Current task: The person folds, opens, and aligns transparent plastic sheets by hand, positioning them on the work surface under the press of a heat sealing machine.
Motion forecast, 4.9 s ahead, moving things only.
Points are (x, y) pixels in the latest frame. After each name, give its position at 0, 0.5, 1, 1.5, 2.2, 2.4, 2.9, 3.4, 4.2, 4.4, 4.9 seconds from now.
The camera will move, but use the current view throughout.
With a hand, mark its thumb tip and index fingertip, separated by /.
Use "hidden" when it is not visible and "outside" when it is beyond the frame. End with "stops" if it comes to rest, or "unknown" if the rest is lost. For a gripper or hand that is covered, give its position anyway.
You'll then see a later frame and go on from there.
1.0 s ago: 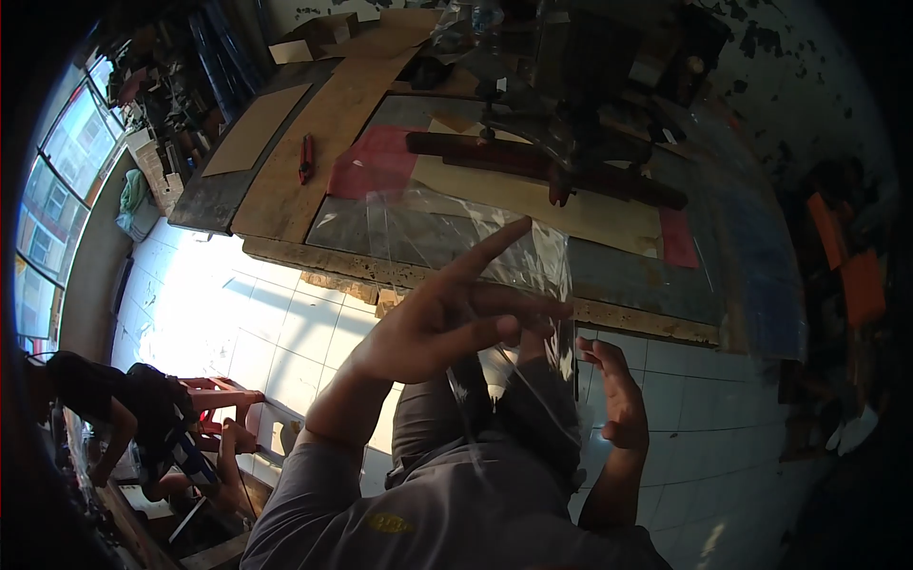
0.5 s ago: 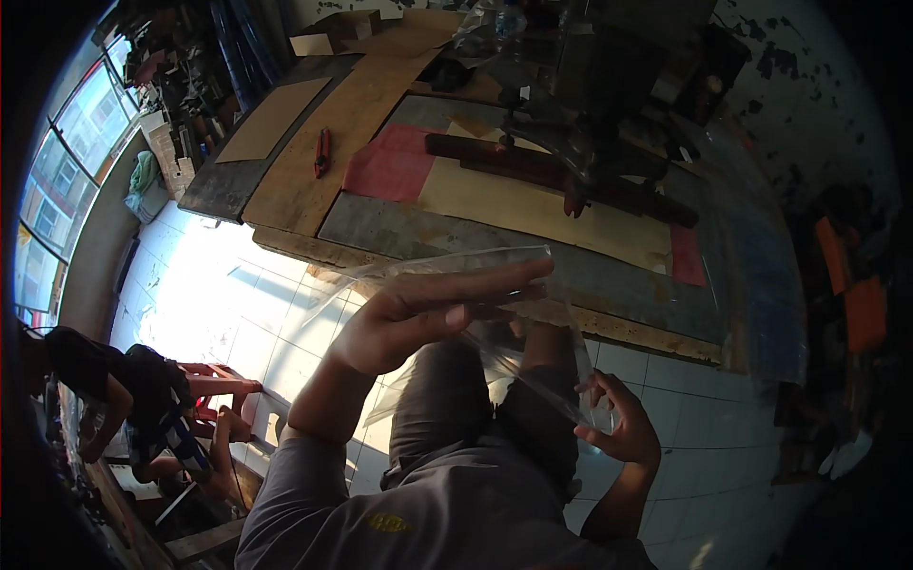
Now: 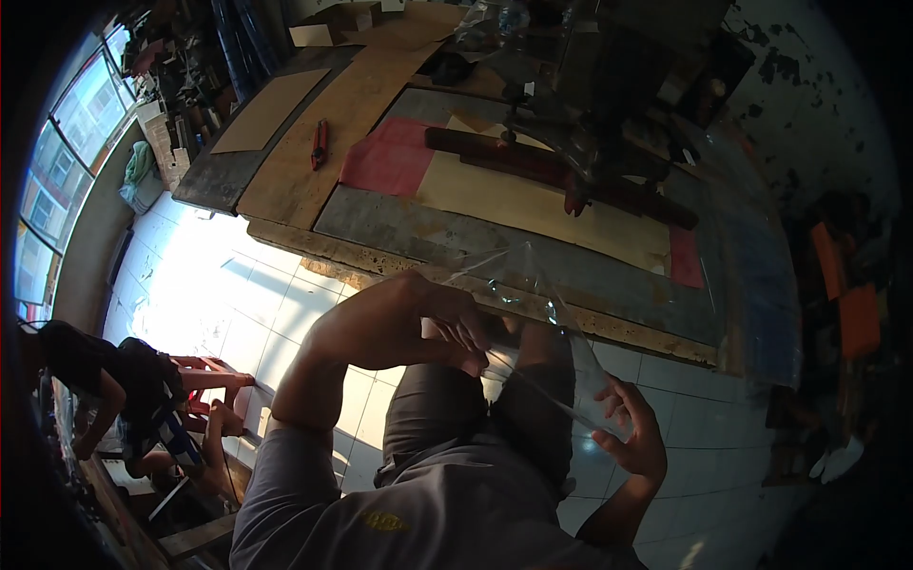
transparent plastic sheet: (531, 335) (514, 340) (555, 386) (567, 406) (560, 400) (562, 400) (566, 399) (566, 394) (568, 325) stops
left hand: (473, 359)/(480, 343) (497, 291)/(490, 276) (551, 370)/(576, 346) (573, 378)/(585, 355) (566, 362)/(567, 341) (571, 354)/(566, 343) (571, 350)/(577, 338) (573, 343)/(577, 325) (512, 238)/(512, 205) (512, 241)/(510, 214) (508, 229)/(504, 233)
right hand: (588, 440)/(608, 373) (547, 466)/(575, 398) (574, 405)/(603, 338) (571, 394)/(605, 352) (591, 353)/(607, 329) (596, 350)/(609, 329) (606, 341)/(613, 331) (616, 326)/(621, 329) (680, 271)/(668, 268) stops

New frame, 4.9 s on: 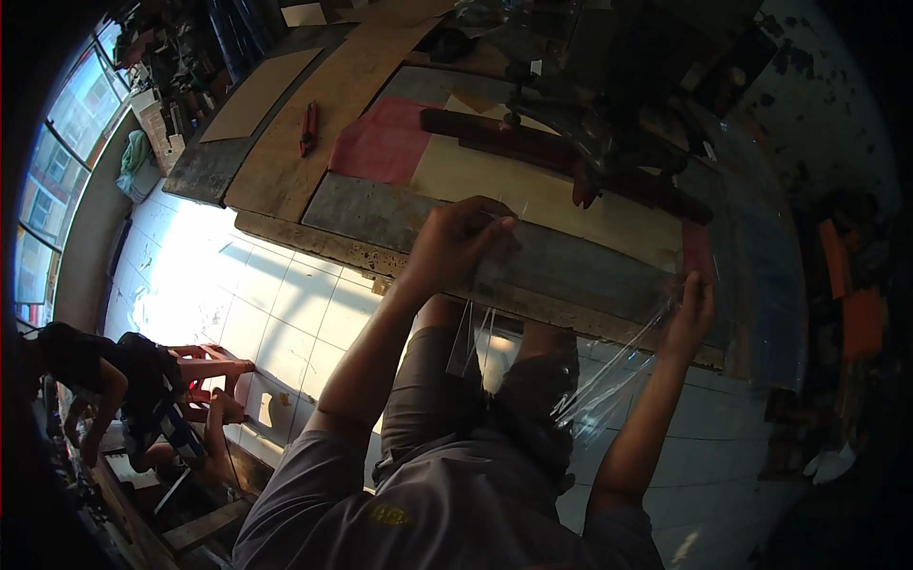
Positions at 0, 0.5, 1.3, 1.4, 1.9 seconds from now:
left hand: (510, 223)/(506, 227) (503, 213)/(503, 222) (484, 200)/(485, 206) stops
right hand: (697, 274)/(685, 271) (696, 275)/(685, 276) (674, 304)/(677, 291) (681, 307)/(684, 297) (702, 293)/(697, 294)

